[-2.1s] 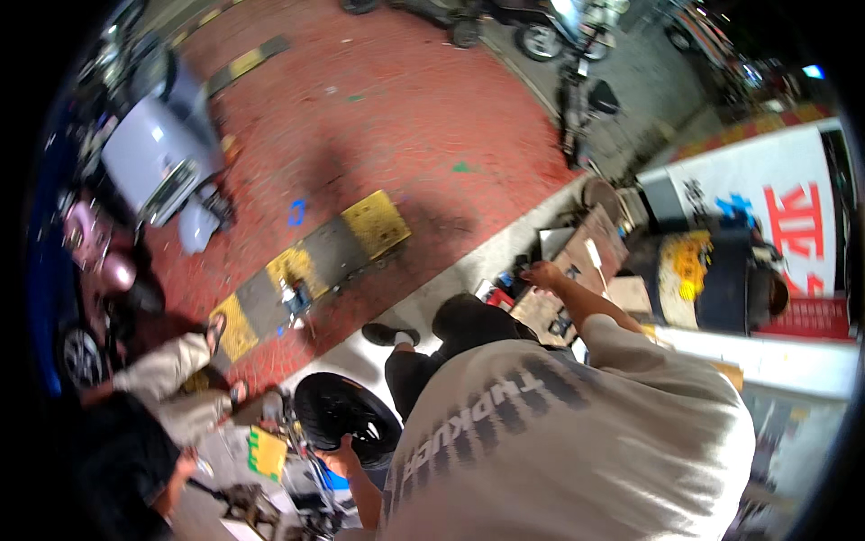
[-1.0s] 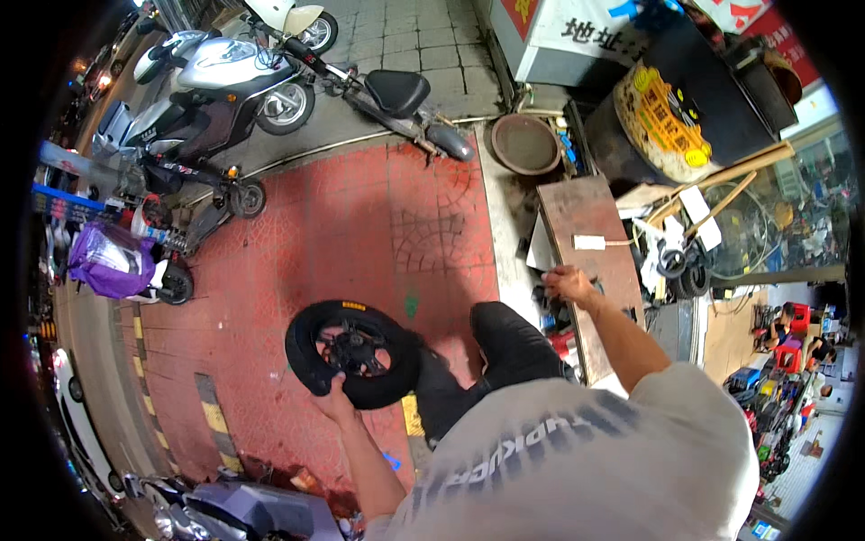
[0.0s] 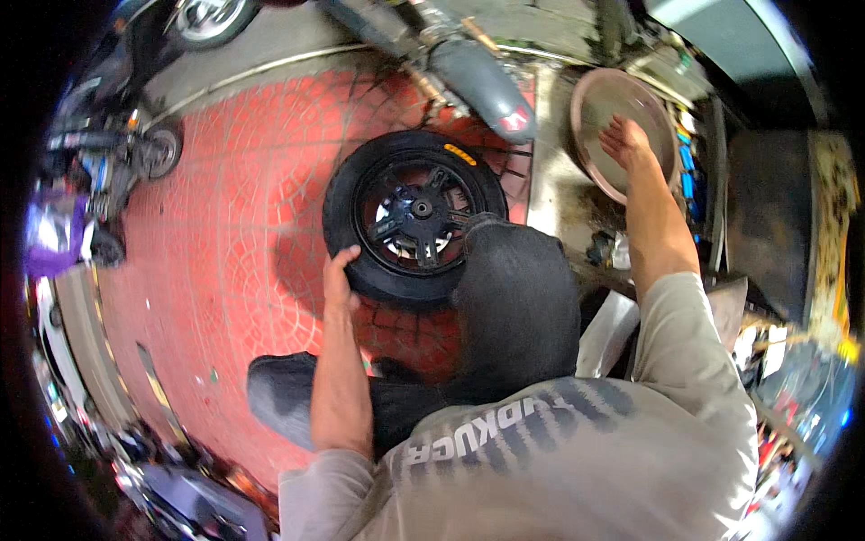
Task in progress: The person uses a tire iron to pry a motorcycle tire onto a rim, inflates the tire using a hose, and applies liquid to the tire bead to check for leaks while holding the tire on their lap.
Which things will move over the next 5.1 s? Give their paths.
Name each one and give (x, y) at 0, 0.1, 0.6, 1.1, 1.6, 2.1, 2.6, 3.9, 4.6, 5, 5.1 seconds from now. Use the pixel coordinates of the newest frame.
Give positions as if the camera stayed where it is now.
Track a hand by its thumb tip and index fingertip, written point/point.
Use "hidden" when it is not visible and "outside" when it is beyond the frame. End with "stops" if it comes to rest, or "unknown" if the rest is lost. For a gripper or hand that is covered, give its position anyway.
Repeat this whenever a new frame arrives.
left hand: (354, 247)/(355, 236) (335, 240)/(345, 233) (337, 226)/(335, 236) (354, 213)/(344, 221) (338, 207)/(339, 212) (339, 196)/(342, 202) (330, 212)/(335, 221) (332, 221)/(336, 224) stops
right hand: (616, 112)/(610, 119) (612, 119)/(606, 128) (606, 130)/(600, 131) (516, 147)/(505, 152) (633, 143)/(627, 144) (502, 180)/(498, 196) (606, 119)/(603, 122) (499, 181)/(498, 181) (497, 183)/(497, 192) (502, 181)/(505, 185) (502, 182)/(505, 185)

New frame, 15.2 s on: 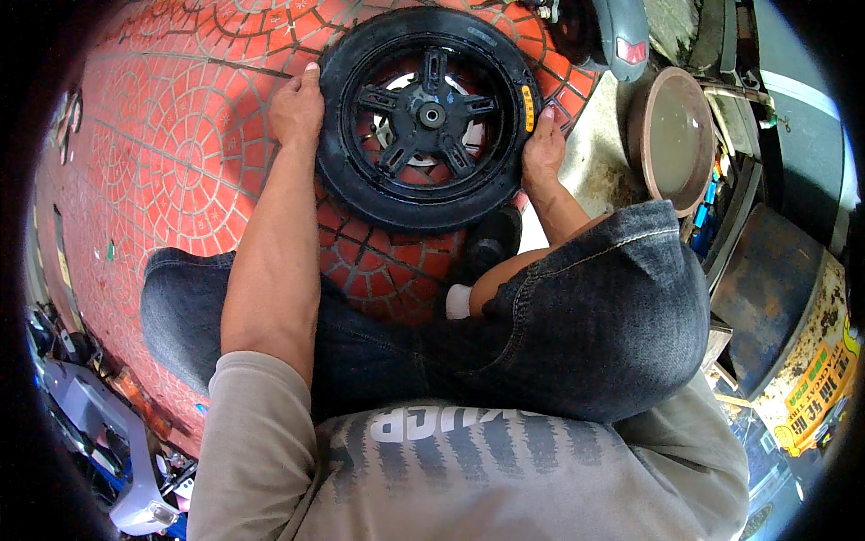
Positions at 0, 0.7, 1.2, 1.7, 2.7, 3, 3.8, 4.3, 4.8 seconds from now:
left hand: (313, 64)/(307, 76) (314, 69)/(309, 79) (312, 81)/(318, 82) (304, 84)/(316, 86) (302, 68)/(324, 88) (304, 68)/(326, 86) (307, 66)/(328, 86) (305, 70)/(325, 82) (303, 65)/(319, 86)

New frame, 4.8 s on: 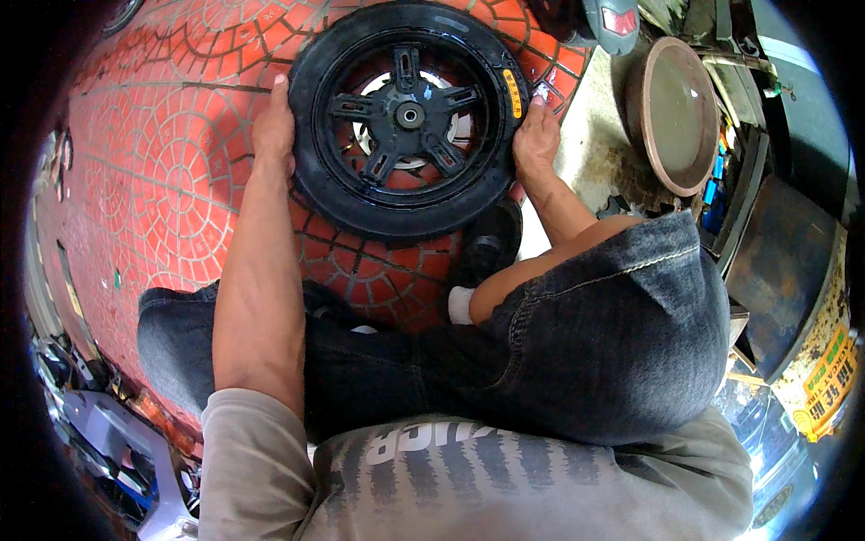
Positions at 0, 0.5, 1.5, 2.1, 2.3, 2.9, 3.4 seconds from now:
right hand: (539, 97)/(528, 108) (538, 98)/(528, 108) (540, 97)/(528, 106) (540, 97)/(529, 108) (544, 99)/(542, 97) (539, 98)/(534, 100) (541, 97)/(529, 104)

